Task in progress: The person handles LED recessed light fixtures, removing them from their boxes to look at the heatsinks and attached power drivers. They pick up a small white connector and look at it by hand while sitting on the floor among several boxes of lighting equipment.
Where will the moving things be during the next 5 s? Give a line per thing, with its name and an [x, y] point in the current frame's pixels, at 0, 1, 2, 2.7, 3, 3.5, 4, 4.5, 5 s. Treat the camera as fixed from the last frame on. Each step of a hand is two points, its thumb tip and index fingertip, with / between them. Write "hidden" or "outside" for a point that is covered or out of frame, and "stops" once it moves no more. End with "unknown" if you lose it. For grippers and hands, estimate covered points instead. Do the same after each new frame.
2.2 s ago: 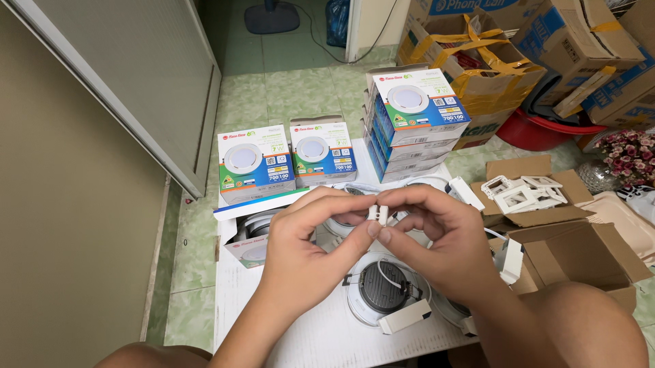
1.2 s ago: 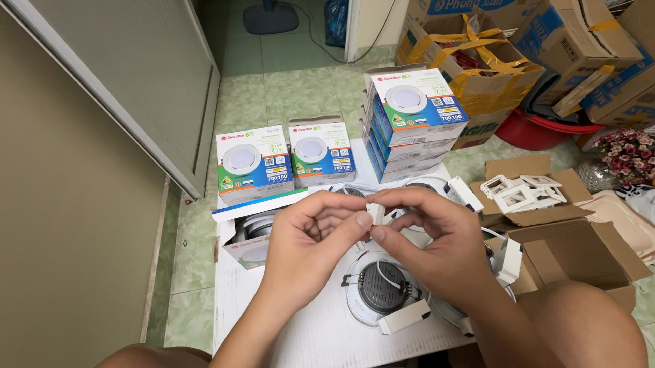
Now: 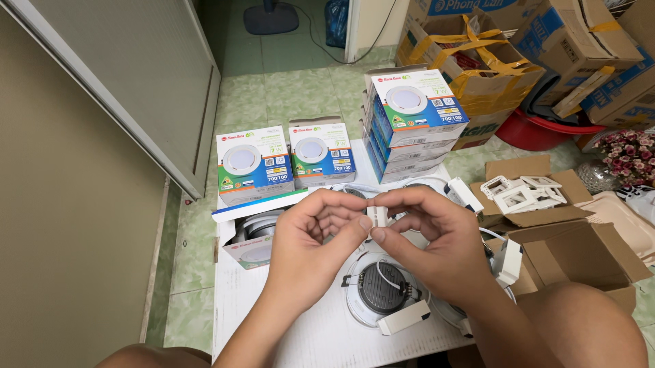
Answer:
small white wire connector: [377, 216] [377, 216] [372, 226] [322, 254] hidden hidden hidden hidden hidden
white, blue and green LED downlight box: [254, 235] [254, 235] [272, 229] [281, 260] [280, 251] [280, 250] [281, 252] [286, 249] [274, 187]
left hand: [367, 222]/[364, 206] [368, 223]/[366, 208] [241, 220]/[246, 216] [237, 252]/[251, 260] [231, 252]/[265, 232] [258, 245]/[266, 226] [257, 256]/[268, 238] [249, 270]/[250, 246] [212, 189]/[197, 161]
right hand: [375, 232]/[378, 202] [375, 234]/[378, 204] [373, 238]/[371, 213] [336, 262]/[317, 247] [339, 251]/[321, 241] [329, 233]/[336, 199] [320, 247]/[308, 236] [320, 262]/[318, 214] [307, 187]/[309, 156]

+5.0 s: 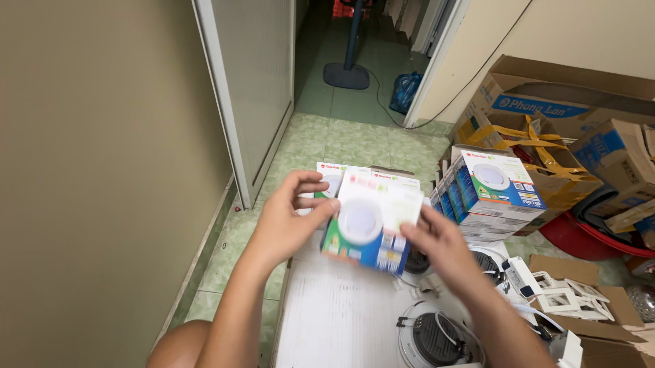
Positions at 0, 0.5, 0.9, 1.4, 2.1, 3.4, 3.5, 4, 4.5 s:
white, blue and green LED downlight box: [372, 221] [351, 185] stops
round LED downlight with attached driver: [438, 338] [438, 338] [438, 338] [438, 338] [440, 343] [404, 287] [406, 288] [455, 230] [458, 236]
left hand: [339, 208]/[326, 182] [338, 213]/[317, 179] [328, 215]/[310, 175] [423, 329]/[418, 311] outside/[443, 309] [408, 293]/[404, 267] [415, 292]/[410, 273] [432, 235]/[421, 205] [430, 239]/[422, 213]
right hand: [400, 229]/[400, 203] [378, 180]/[381, 169] [402, 204]/[399, 184] [620, 347]/[611, 326] outside [455, 322]/[458, 293] [459, 322]/[462, 272] [485, 244]/[483, 215] [490, 246]/[491, 230]

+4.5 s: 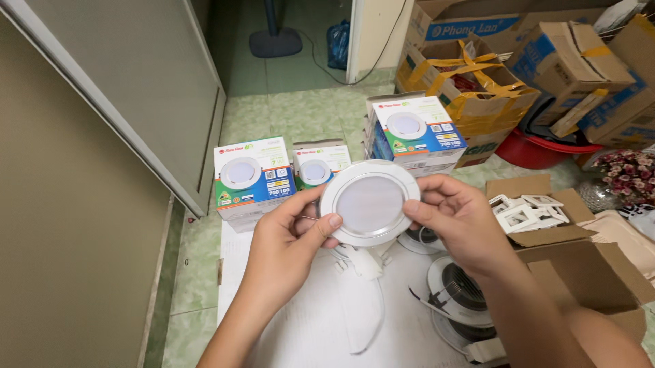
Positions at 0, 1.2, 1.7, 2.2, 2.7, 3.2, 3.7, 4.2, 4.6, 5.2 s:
round LED downlight with attached driver: [369, 203] [385, 204] [384, 202] [380, 201] [379, 196] [387, 200] [388, 210] [383, 218] [381, 238] [392, 211]
left hand: [336, 218]/[329, 189] [332, 219]/[341, 195] [325, 221]/[324, 187] [336, 221]/[329, 199] [335, 216]/[323, 225] [336, 221]/[331, 200] [337, 226]/[330, 193] [348, 233]/[345, 199] [367, 247]/[369, 216] [333, 228]/[320, 181]
right hand: [405, 204]/[405, 186] [422, 216]/[423, 197] [429, 219]/[427, 181] [425, 211]/[413, 197] [434, 199]/[425, 213] [434, 213]/[422, 194] [430, 225]/[430, 194] [389, 234]/[386, 205] [356, 252]/[348, 241] [420, 232]/[422, 185]

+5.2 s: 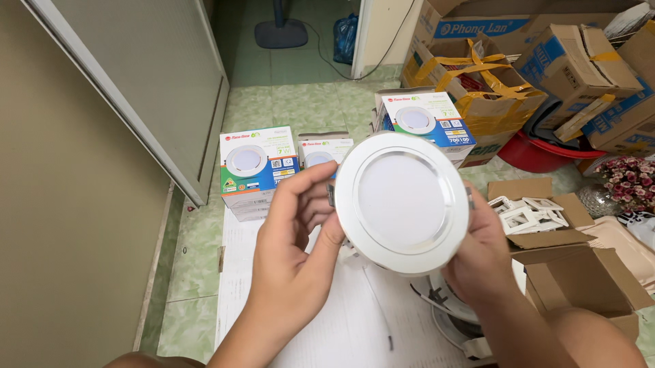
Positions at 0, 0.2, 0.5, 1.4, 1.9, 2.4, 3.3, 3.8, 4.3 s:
round LED downlight with attached driver: [401, 203] [407, 202] [413, 205] [402, 222] [395, 198] [386, 199] [392, 202] [388, 194] [383, 201]
left hand: [344, 217]/[331, 169] [350, 216]/[341, 177] [356, 217]/[347, 187] [387, 235]/[374, 203] [345, 209]/[339, 179] [358, 215]/[334, 220] [361, 230]/[342, 186] [366, 234]/[338, 188] [344, 204]/[326, 164]
right hand: [426, 228]/[431, 180] [440, 219]/[439, 182] [459, 213]/[462, 184] [450, 230]/[452, 206] [441, 229]/[432, 174] [431, 205]/[427, 217] [422, 232]/[430, 182] [429, 231]/[439, 182] [427, 214]/[430, 176]

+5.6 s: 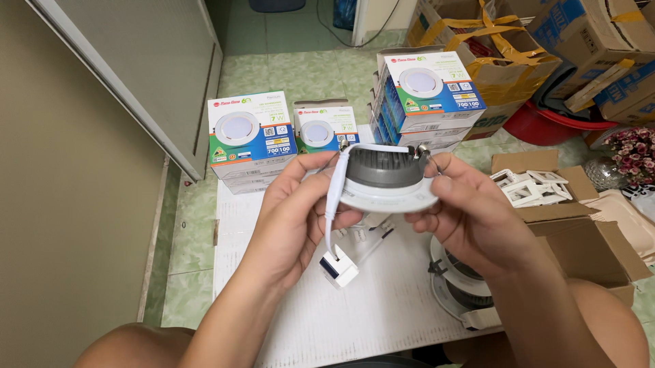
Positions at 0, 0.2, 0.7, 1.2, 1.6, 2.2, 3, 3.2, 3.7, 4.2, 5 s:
round LED downlight with attached driver: [386, 178] [381, 162] [392, 151] [389, 160] [409, 178] [385, 156] [391, 161] [393, 172] [372, 178] [339, 148] [355, 139]
round LED downlight with attached driver: [456, 264] [456, 264] [456, 264] [456, 264] [456, 264] [456, 264] [456, 264] [456, 264] [456, 264] [470, 257] [437, 256]
left hand: [336, 176]/[337, 159] [344, 179]/[324, 133] [348, 177]/[346, 161] [375, 203]/[353, 160] [427, 242]/[415, 200] [345, 183]/[332, 172] [346, 180]/[345, 170] [359, 191]/[363, 179] [346, 202]/[331, 196] [316, 176]/[318, 165] [296, 160]/[293, 150]
right hand: [436, 183]/[428, 176] [423, 191]/[433, 143] [427, 187]/[423, 163] [408, 189]/[395, 188] [389, 210]/[372, 193] [419, 184]/[408, 186] [428, 204]/[427, 193] [416, 224]/[428, 206] [459, 221]/[452, 197] [510, 256]/[496, 236] [455, 247]/[460, 219]

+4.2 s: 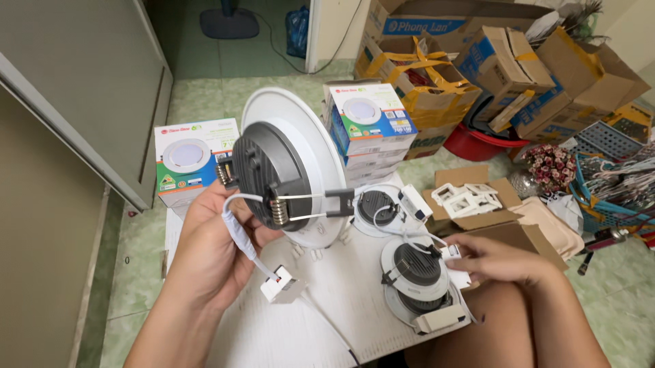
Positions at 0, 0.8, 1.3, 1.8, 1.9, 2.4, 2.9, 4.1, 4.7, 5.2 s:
round LED downlight with attached driver: [287, 171] [299, 162] [316, 167] [314, 173] [315, 174] [283, 184] [242, 270] [239, 283] stops
round LED downlight with attached driver: [416, 266] [386, 267] [390, 264] stops
left hand: [266, 198]/[266, 187] [244, 184]/[242, 175] [256, 183]/[255, 177] [261, 184]/[255, 184] [268, 187]/[260, 182] [247, 204]/[238, 199] [218, 276]/[210, 277] [271, 318]/[296, 285] [278, 321]/[294, 284] [279, 311]/[291, 281]
right hand: [449, 261]/[438, 244] [400, 257]/[403, 231] [434, 255]/[438, 244] [424, 282]/[425, 270] [391, 306]/[390, 284] [285, 340]/[285, 309] outside/[296, 333] outside/[289, 325] [293, 360]/[308, 331] [308, 343]/[296, 347]

